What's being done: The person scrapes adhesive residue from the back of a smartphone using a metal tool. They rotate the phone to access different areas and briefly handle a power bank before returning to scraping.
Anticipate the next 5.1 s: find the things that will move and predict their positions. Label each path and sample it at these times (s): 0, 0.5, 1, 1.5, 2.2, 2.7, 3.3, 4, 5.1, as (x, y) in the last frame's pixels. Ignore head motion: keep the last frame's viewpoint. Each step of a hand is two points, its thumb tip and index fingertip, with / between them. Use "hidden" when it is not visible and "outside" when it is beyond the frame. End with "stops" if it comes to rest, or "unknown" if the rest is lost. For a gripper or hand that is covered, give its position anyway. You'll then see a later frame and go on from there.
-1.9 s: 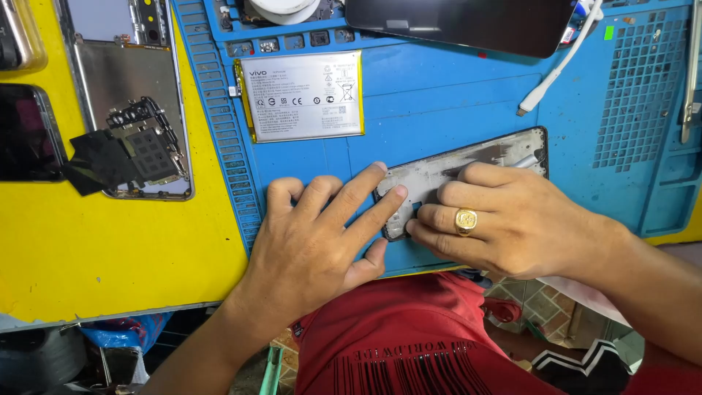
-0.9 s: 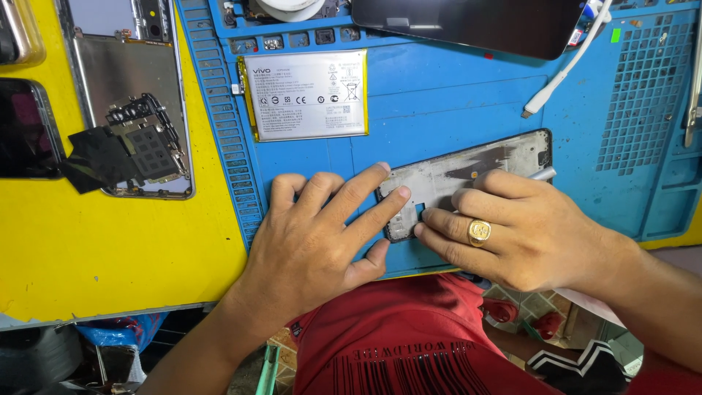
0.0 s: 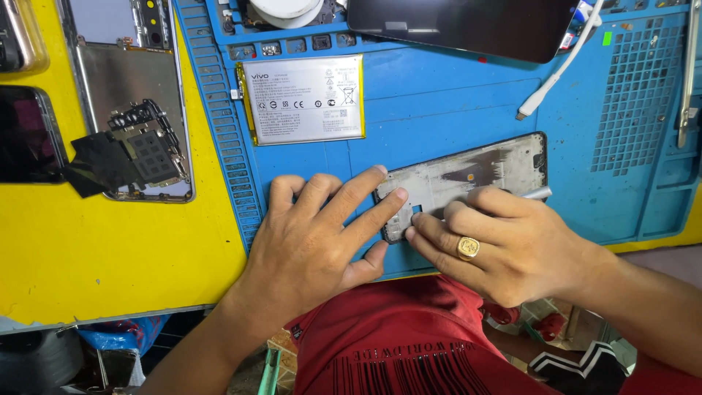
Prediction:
silver metal craft knife: (477, 212) (477, 218) (476, 223) (510, 207) (522, 201) (528, 201) (517, 211) (477, 229) (470, 207)
left hand: (385, 236)/(400, 197) (385, 235)/(400, 199) (385, 235)/(401, 199) (385, 245)/(404, 205) (370, 333)/(325, 334) (403, 246)/(382, 260) (375, 347)/(347, 343) (406, 261)/(400, 188) (400, 263)/(396, 188)
right hand: (425, 239)/(412, 229) (430, 244)/(411, 229) (432, 242)/(411, 229) (448, 225)/(448, 213) (459, 209)/(463, 200) (465, 212)/(469, 201) (478, 230)/(460, 203) (424, 247)/(420, 230) (411, 221)/(410, 205)

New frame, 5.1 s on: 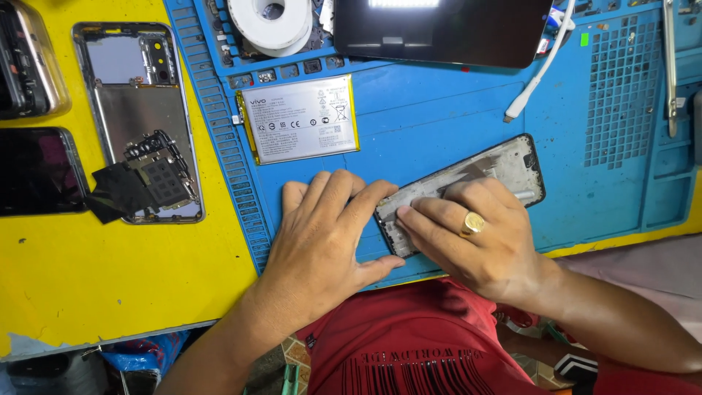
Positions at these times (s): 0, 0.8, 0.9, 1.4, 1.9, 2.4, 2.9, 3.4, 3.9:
silver metal craft knife: (461, 208) (456, 198) (455, 198) (456, 201) (465, 228) (463, 218) (487, 218) stops
left hand: (401, 267)/(390, 195) (402, 271)/(389, 196) (402, 272)/(388, 195) (402, 271)/(389, 198) (402, 271)/(391, 195) (401, 270)/(392, 193) (393, 246)/(379, 266) (372, 236)/(392, 223) (365, 223)/(365, 225)
right hand: (406, 226)/(404, 210) (401, 215)/(399, 200) (401, 215)/(399, 201) (401, 208)/(398, 196) (415, 249)/(412, 233) (411, 237)/(408, 224) (436, 233)/(433, 220) stops

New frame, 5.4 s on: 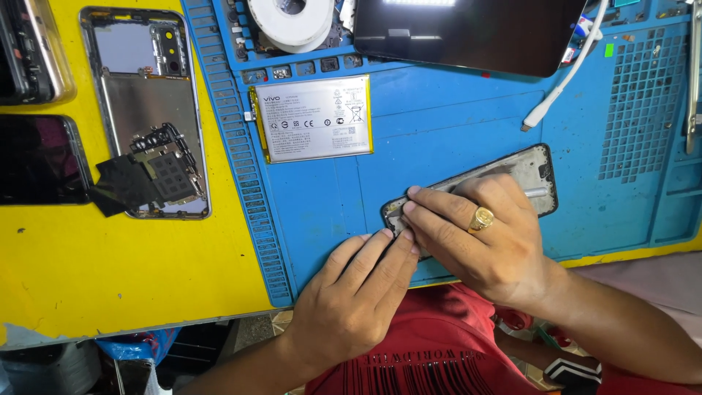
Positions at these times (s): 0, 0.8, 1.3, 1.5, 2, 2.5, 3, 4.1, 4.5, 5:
gray smartphone frame: (469, 202) (471, 205) (482, 210) (482, 210) (482, 210) (471, 213) (486, 244) (443, 199) stops
silver metal craft knife: (472, 202) (473, 208) (505, 213) (509, 213) (510, 212) (588, 193) hidden (506, 262) (505, 266) (506, 270)
left hand: (404, 266)/(418, 249) (401, 261)/(416, 250) (401, 227)/(381, 245) (405, 213)/(389, 224) (297, 245)/(301, 260) (364, 253)/(386, 255) (434, 337)/(431, 324) (421, 270)/(439, 214) stops
right hand: (410, 227)/(408, 210) (413, 214)/(412, 202) (450, 212)/(451, 204) (453, 215)/(454, 204) (452, 216)/(455, 205) (552, 179)/(555, 168) (521, 161)/(519, 161) (459, 278)/(453, 262) stops

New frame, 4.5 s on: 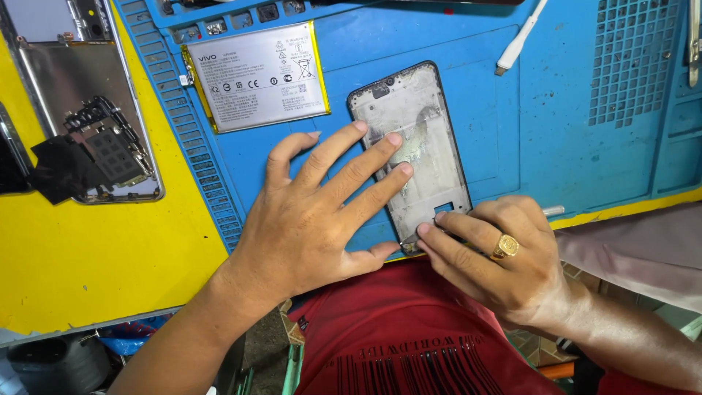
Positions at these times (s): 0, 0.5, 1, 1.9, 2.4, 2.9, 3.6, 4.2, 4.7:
silver metal craft knife: (483, 226) (484, 231) (482, 223) (480, 217) (477, 205) (473, 191) (471, 189) (468, 175) (469, 182)
left hand: (399, 240)/(406, 176) (399, 241)/(406, 175) (398, 241)/(405, 176) (397, 241)/(407, 153) (396, 241)/(406, 151) (397, 239)/(408, 148) stops
right hand: (430, 246)/(425, 229) (430, 243)/(424, 231) (427, 239)/(421, 225) (421, 234)/(418, 218) (417, 219)/(415, 206) (409, 207)/(409, 193) (411, 205)/(409, 193) (406, 194)/(403, 177) (402, 202)/(405, 185)

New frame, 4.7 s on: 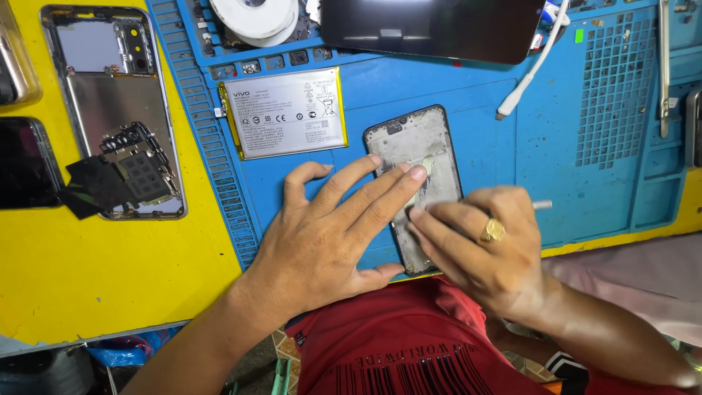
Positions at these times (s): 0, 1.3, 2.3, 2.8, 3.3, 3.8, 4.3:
silver metal craft knife: (473, 215) (502, 230) (499, 232) (500, 230) (481, 247) (481, 263) (482, 266)
left hand: (402, 263)/(417, 179) (395, 309)/(387, 322) (416, 278)/(405, 291) (386, 309)/(377, 318) (403, 253)/(415, 248) (397, 256)/(416, 247) (403, 251)/(417, 250)
right hand: (411, 230)/(414, 214) (442, 231)/(444, 223) (448, 232)/(443, 226) (447, 234)/(443, 225) (434, 276)/(429, 263) (457, 282)/(430, 261) (438, 282)/(430, 266)

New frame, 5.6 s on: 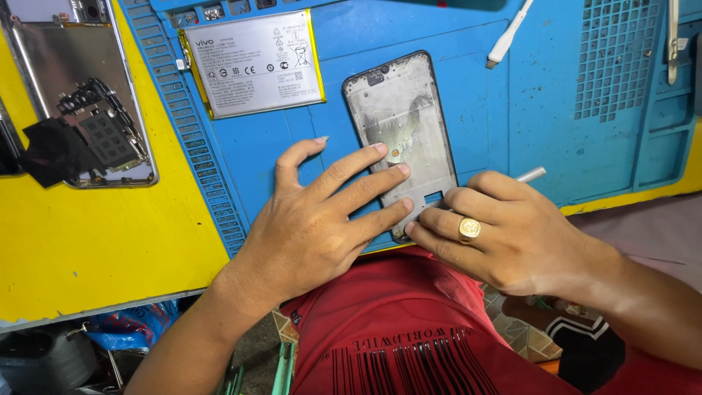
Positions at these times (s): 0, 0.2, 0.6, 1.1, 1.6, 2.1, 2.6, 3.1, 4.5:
silver metal craft knife: (472, 204) (470, 200) (505, 187) (513, 182) (533, 150) (533, 148) (482, 176) (456, 164) (455, 134)
left hand: (389, 211)/(405, 210) (390, 213)/(405, 209) (387, 219)/(404, 213) (410, 245)/(405, 250) (421, 225)/(421, 229) (447, 225)/(434, 238) (419, 323)/(402, 294) (405, 246)/(405, 214) (408, 237)/(409, 209)
right hand: (426, 236)/(412, 226) (423, 231)/(412, 226) (465, 228)/(437, 212) (460, 210)/(449, 198) (480, 165)/(470, 153) (479, 159)/(480, 141) (436, 197)/(427, 181) (405, 187)/(401, 167) (397, 158)/(393, 139)

